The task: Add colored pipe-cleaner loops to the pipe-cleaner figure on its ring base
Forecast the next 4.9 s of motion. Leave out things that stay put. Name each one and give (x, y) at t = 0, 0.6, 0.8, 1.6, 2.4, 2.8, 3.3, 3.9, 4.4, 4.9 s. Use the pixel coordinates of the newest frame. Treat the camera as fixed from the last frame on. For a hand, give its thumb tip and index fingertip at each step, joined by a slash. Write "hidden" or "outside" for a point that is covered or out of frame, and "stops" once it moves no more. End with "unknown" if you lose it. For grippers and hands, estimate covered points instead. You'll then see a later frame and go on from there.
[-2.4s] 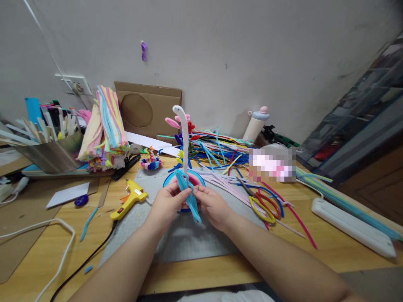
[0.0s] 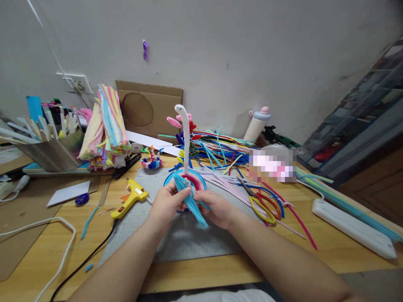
light blue pipe-cleaner bundle: (190, 200) (191, 204) (192, 198) (189, 194) (187, 197) (186, 197) (183, 192) (187, 192) (193, 197) (192, 217)
left hand: (192, 188)/(190, 189) (196, 192)/(194, 194) (197, 190)/(195, 187) (195, 192)/(195, 190) (192, 188)/(192, 189) (193, 189)/(195, 188) (188, 184)/(187, 186) (194, 189)/(193, 189) (178, 178)/(181, 174) (193, 188)/(192, 188)
right hand: (194, 196)/(186, 201) (193, 201)/(185, 208) (197, 191)/(192, 195) (195, 195)/(191, 198) (193, 200)/(191, 198) (193, 201)/(192, 198) (189, 198)/(184, 199) (190, 194)/(191, 189) (196, 198)/(191, 203) (191, 196)/(194, 200)

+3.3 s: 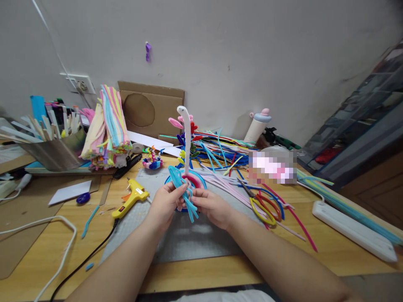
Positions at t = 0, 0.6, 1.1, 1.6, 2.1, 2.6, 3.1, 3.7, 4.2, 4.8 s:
light blue pipe-cleaner bundle: (184, 192) (187, 193) (194, 197) (192, 217) (189, 218) (190, 221) (192, 222) (190, 215) (190, 211) (193, 209)
left hand: (189, 184)/(187, 186) (195, 189)/(194, 189) (179, 178)/(182, 174) (194, 189)/(193, 188) (193, 187)/(192, 188) (192, 187)/(192, 189) (192, 186)/(192, 190) (189, 184)/(188, 186) (190, 184)/(187, 186) (196, 191)/(195, 190)
right hand: (190, 199)/(185, 199) (191, 195)/(191, 189) (196, 199)/(192, 203) (192, 196)/(194, 200) (194, 198)/(193, 196) (193, 199)/(192, 199) (195, 199)/(194, 197) (193, 194)/(188, 198) (194, 196)/(195, 202) (196, 192)/(196, 197)

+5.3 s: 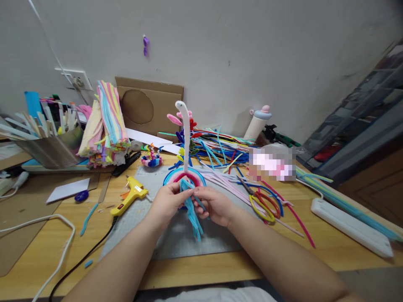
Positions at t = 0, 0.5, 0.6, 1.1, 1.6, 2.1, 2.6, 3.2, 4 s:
light blue pipe-cleaner bundle: (191, 208) (192, 209) (192, 210) (192, 206) (193, 209) (194, 224) (194, 223) (195, 201) (192, 200)
left hand: (195, 190)/(194, 193) (197, 193)/(195, 196) (197, 193)/(195, 197) (195, 191)/(195, 193) (194, 190)/(193, 195) (197, 197)/(194, 204) (197, 197)/(194, 202) (194, 190)/(194, 188) (191, 186)/(190, 190)
right hand: (193, 195)/(194, 199) (193, 195)/(196, 202) (193, 195)/(197, 201) (193, 192)/(195, 198) (193, 192)/(194, 193) (196, 194)/(189, 189) (194, 194)/(190, 192) stops

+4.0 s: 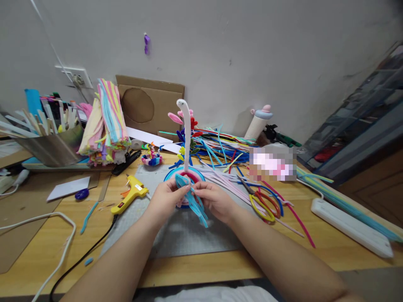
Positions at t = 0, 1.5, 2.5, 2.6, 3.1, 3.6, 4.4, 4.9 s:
left hand: (192, 185)/(191, 188) (191, 184)/(190, 185) (193, 186)/(193, 186) (194, 188)/(194, 185) (195, 187)/(193, 188) (196, 190)/(195, 191) (198, 193)/(195, 195) (195, 187)/(193, 188)
right hand: (193, 191)/(192, 192) (193, 193)/(192, 191) (194, 188)/(193, 190) (193, 189)/(191, 192) (193, 193)/(190, 194) (193, 194)/(193, 198) (194, 197)/(196, 202) (194, 193)/(192, 193)

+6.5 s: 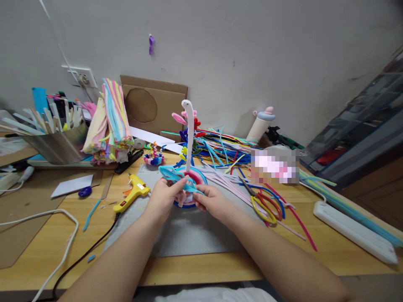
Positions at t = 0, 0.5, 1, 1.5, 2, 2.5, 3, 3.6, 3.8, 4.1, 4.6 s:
light blue pipe-cleaner bundle: (180, 180) (185, 177) (187, 179) (193, 176) (196, 184) (203, 189) stops
left hand: (189, 180)/(186, 185) (192, 184)/(189, 184) (193, 184)/(190, 183) (195, 185)/(190, 184) (199, 191)/(194, 192) (202, 195)/(200, 197) (200, 195)/(195, 191) (204, 193)/(197, 196) (204, 193)/(198, 196) (204, 194)/(200, 193) (205, 197)/(204, 200)
right hand: (191, 193)/(189, 196) (194, 188)/(190, 195) (193, 190)/(189, 193) (193, 191)/(188, 191) (200, 183)/(198, 180) (203, 179)/(201, 182) (201, 182)/(201, 186) (201, 181)/(201, 183) (202, 181)/(200, 184) (202, 181)/(200, 182) (202, 180)/(204, 183)

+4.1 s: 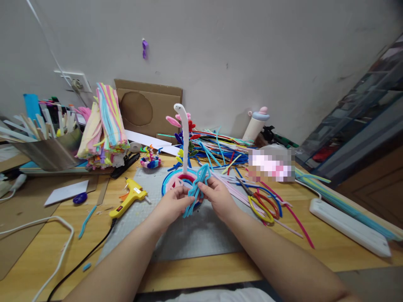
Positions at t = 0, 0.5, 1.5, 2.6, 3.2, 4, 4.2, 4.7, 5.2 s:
light blue pipe-cleaner bundle: (197, 190) (199, 189) (197, 189) (196, 190) (189, 179) (188, 179) (188, 177) (182, 179) (182, 183)
left hand: (200, 196)/(197, 195) (202, 199)/(201, 202) (197, 195)/(189, 195) (200, 195)/(196, 198) (192, 188)/(190, 191) (194, 189)/(189, 191) (194, 189)/(188, 192) (178, 175)/(175, 176) (172, 173)/(169, 173)
right hand: (198, 183)/(196, 184) (199, 182)/(200, 185) (196, 186)/(195, 188) (196, 186)/(196, 185) (193, 192)/(192, 191) (191, 193)/(194, 191) (191, 191)/(191, 189) (193, 189)/(195, 196) (195, 190)/(191, 191)

